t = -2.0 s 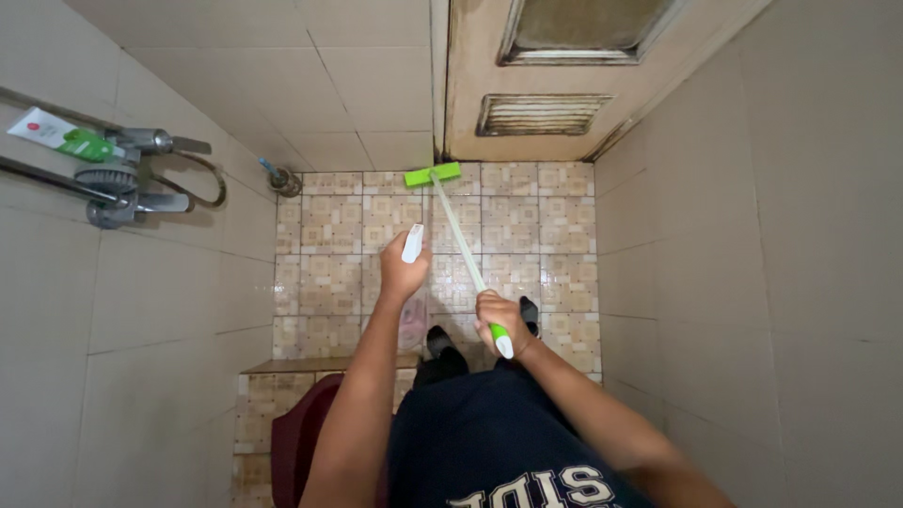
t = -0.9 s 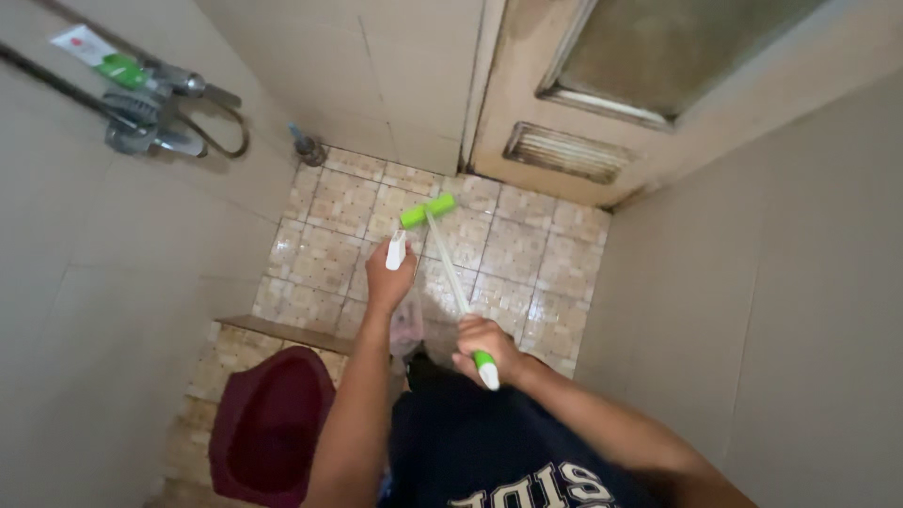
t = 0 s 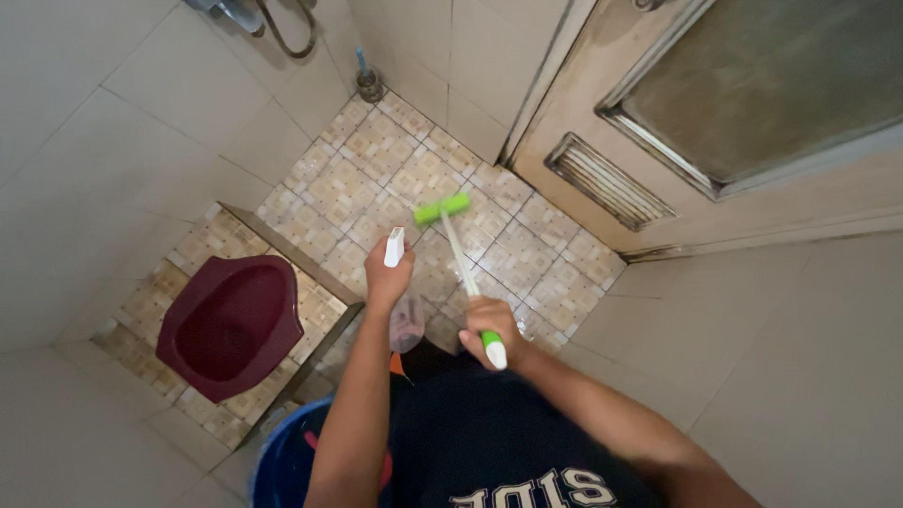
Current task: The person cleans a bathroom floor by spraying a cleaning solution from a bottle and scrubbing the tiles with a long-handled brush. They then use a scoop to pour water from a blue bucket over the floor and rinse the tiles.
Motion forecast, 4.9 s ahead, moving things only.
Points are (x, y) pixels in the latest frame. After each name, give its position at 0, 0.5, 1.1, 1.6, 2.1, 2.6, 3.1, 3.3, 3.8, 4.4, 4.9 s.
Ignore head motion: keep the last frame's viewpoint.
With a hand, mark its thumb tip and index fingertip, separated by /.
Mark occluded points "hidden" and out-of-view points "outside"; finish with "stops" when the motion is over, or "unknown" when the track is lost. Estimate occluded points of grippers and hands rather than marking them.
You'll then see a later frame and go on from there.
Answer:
green and white long-handled brush: (463, 268) (439, 256) (381, 229) (307, 231) (234, 221) (278, 234) (361, 243) (393, 268) (338, 211) (342, 249) (325, 232)
clear spray bottle with white nozzle: (405, 308) (406, 299) (351, 282) (310, 258) (268, 275) (305, 302) (382, 324) (383, 332) (374, 328) (326, 312) (315, 321)
left hand: (409, 252)/(405, 245) (408, 243)/(406, 236) (350, 221)/(346, 217) (297, 203)/(295, 203) (246, 215)/(243, 217) (273, 251)/(271, 248) (352, 278)/(346, 275) (355, 286)/(348, 283) (346, 283)/(340, 277) (302, 262)/(299, 254) (292, 266)/(289, 260)
right hand: (463, 332)/(483, 339) (451, 315)/(472, 321) (396, 286)/(420, 290) (330, 287)/(359, 293) (243, 262)/(273, 266) (299, 272)/(319, 272) (402, 298)/(416, 298) (423, 311)/(442, 313) (384, 268)/(391, 269) (363, 295)/(385, 301) (349, 284)/(367, 292)

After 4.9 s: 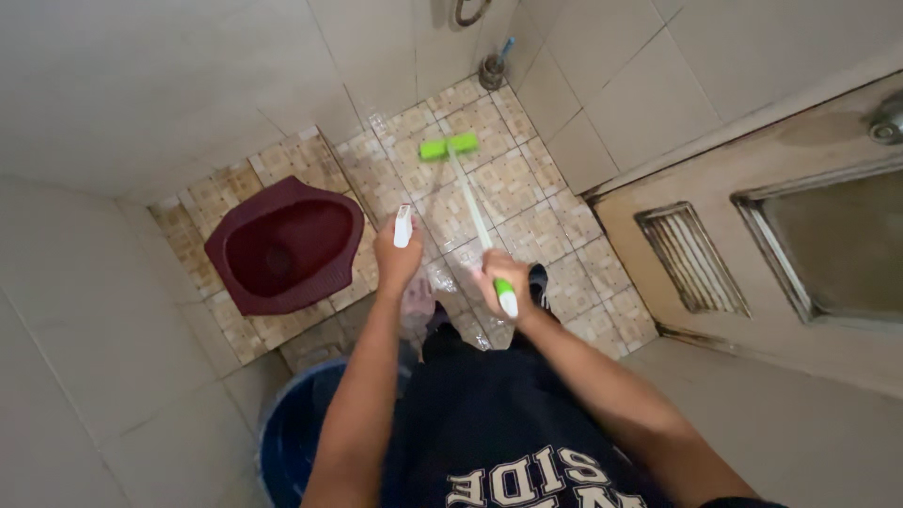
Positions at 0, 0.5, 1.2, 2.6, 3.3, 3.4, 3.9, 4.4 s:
green and white long-handled brush: (476, 214) (487, 193) (533, 247) (449, 219) (460, 295) (443, 272) (486, 328) (467, 296)
clear spray bottle with white nozzle: (415, 288) (444, 281) (498, 298) (458, 345) (449, 367) (448, 373) (445, 365) (452, 369)
left hand: (415, 229)/(412, 221) (437, 222)/(432, 217) (470, 247)/(462, 243) (434, 292)/(424, 286) (428, 313)/(421, 304) (428, 317)/(422, 311) (427, 312)/(422, 305) (436, 311)/(430, 305)
right hand: (479, 272)/(492, 286) (510, 257)/(525, 266) (558, 296)/(583, 296) (473, 266)/(486, 269) (479, 342)/(495, 347) (460, 324)/(472, 326) (507, 376)/(526, 382) (493, 350)/(510, 354)

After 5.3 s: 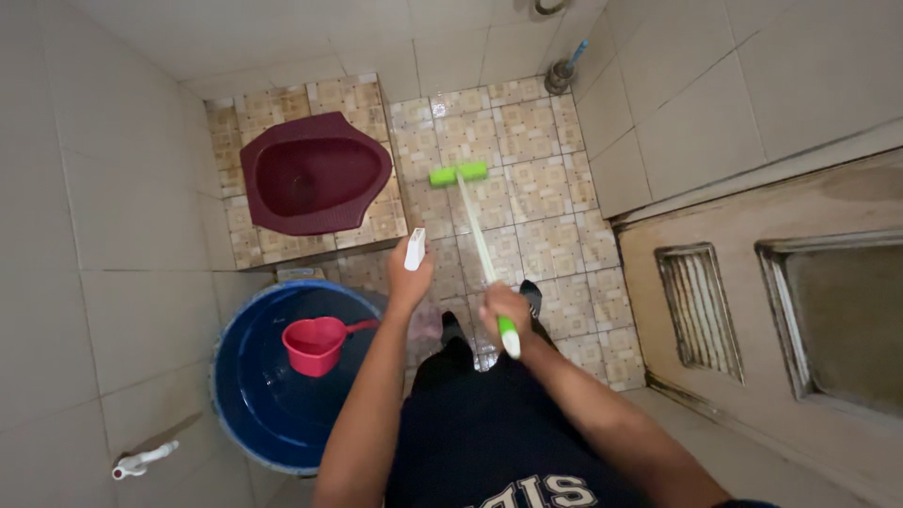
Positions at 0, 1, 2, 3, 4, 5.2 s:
green and white long-handled brush: (481, 248) (505, 234) (586, 215) (534, 112) (535, 126) (579, 202)
clear spray bottle with white nozzle: (423, 309) (449, 283) (497, 233) (453, 188) (467, 199) (476, 245)
left hand: (428, 251)/(425, 242) (458, 230)/(457, 221) (520, 177)/(517, 176) (491, 143)/(489, 139) (508, 159)/(512, 152) (503, 195)/(503, 188)
right hand: (479, 305)/(492, 314) (498, 304)/(518, 316) (569, 265)/(592, 283) (512, 174)/(519, 186) (502, 185)/(509, 196) (559, 237)/(572, 260)

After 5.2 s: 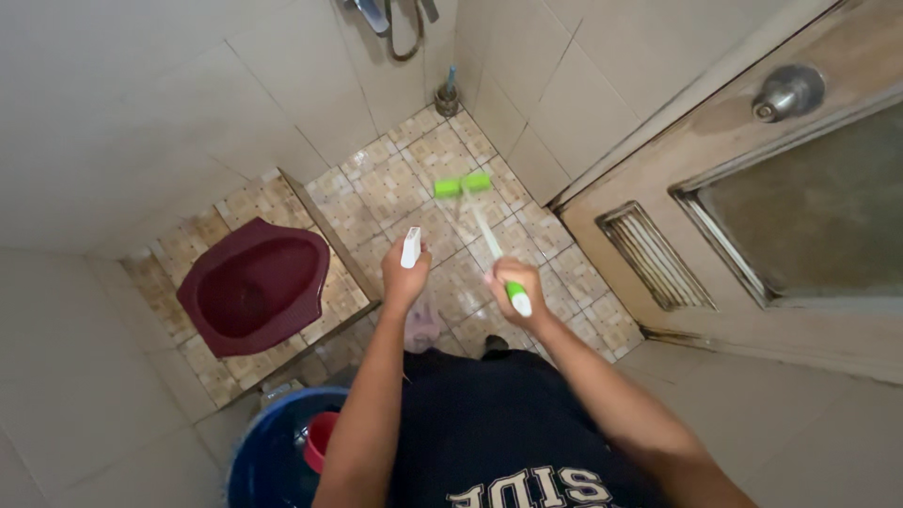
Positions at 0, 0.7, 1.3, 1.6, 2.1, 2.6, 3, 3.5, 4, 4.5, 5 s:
green and white long-handled brush: (488, 237) (446, 189) (454, 252) (459, 224) (475, 269) (539, 257) (566, 274) (612, 288) (654, 307) (616, 281) (576, 228)
clear spray bottle with white nozzle: (420, 306) (405, 272) (396, 262) (394, 263) (409, 259) (449, 250) (496, 245) (513, 253) (555, 248) (591, 206) (567, 200)
left hand: (425, 252)/(422, 245) (431, 220)/(431, 214) (437, 214)/(437, 209) (431, 226)/(435, 219) (448, 221)/(451, 213) (491, 217)/(494, 211) (544, 216)/(547, 212) (565, 233)/(567, 228) (611, 255)/(611, 252) (632, 246)/(635, 249) (609, 243)/(613, 246)
right hand: (485, 275)/(506, 291) (435, 268)/(448, 277) (427, 296)/(442, 320) (423, 285)/(434, 301) (435, 288)/(444, 318) (499, 305)/(506, 330) (529, 306)/(533, 332) (591, 303)/(581, 327) (620, 306)/(601, 320) (590, 257)/(566, 263) (537, 198)/(517, 202)

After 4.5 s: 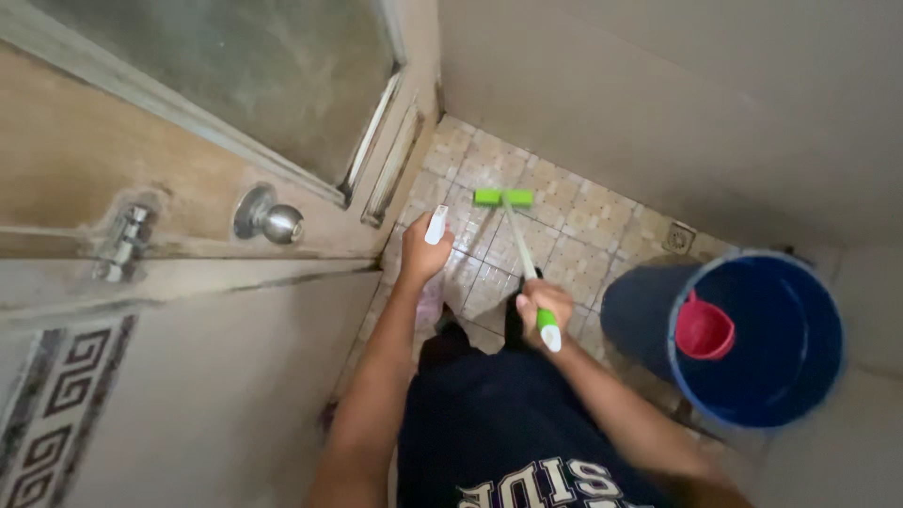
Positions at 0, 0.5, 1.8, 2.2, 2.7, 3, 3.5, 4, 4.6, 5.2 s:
green and white long-handled brush: (525, 257) (492, 314) (469, 256) (427, 330) (442, 242) (435, 324) (458, 320) (498, 276) (476, 351) (461, 350)
clear spray bottle with white nozzle: (430, 286) (436, 310) (381, 315) (375, 309) (361, 321) (375, 311) (402, 311) (420, 315) (416, 316) (409, 323)
left hand: (446, 230)/(444, 223) (454, 251)/(451, 244) (408, 264)/(409, 253) (402, 260)/(402, 251) (386, 271)/(388, 259) (402, 262)/(405, 251) (437, 262)/(438, 254) (450, 265)/(451, 255) (444, 266)/(444, 253) (443, 280)/(445, 269)
right hand: (520, 294)/(536, 310) (489, 367)/(504, 383) (444, 303)/(451, 314) (417, 375)/(422, 396) (405, 292)/(411, 297) (427, 355)/(432, 378) (446, 354)/(453, 369) (471, 318)/(478, 331) (459, 389)/(474, 412) (439, 398)/(448, 417)

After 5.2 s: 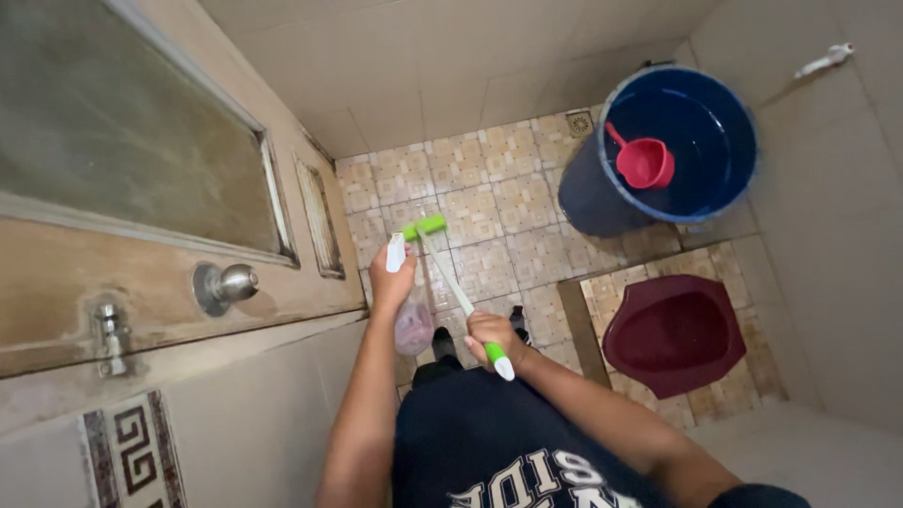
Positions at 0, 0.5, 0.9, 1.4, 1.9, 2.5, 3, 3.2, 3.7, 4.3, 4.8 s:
green and white long-handled brush: (456, 288) (456, 249) (509, 276) (538, 186) (579, 221) (538, 189) (527, 227) (516, 232) (509, 233) (539, 188) (566, 202)
clear spray bottle with white nozzle: (411, 310) (411, 308) (434, 291) (480, 262) (511, 239) (482, 242) (456, 240) (449, 241) (442, 245) (468, 240) (496, 236)
left hand: (411, 258)/(407, 250) (419, 253)/(415, 245) (438, 235)/(434, 229) (477, 210)/(471, 203) (511, 187)/(506, 181) (489, 188)/(485, 180) (474, 189)/(473, 183) (470, 193)/(468, 186) (463, 197)/(461, 192) (486, 190)/(484, 181) (511, 183)/(508, 177)
right hand: (467, 335)/(484, 343) (461, 295)/(466, 302) (496, 325)/(520, 336) (531, 244)/(548, 246) (584, 262)/(605, 271) (529, 231)/(550, 241) (516, 253)/(533, 272) (499, 256)/(517, 277) (501, 271)/(511, 287) (525, 225)/(537, 241) (558, 244)/(566, 257)

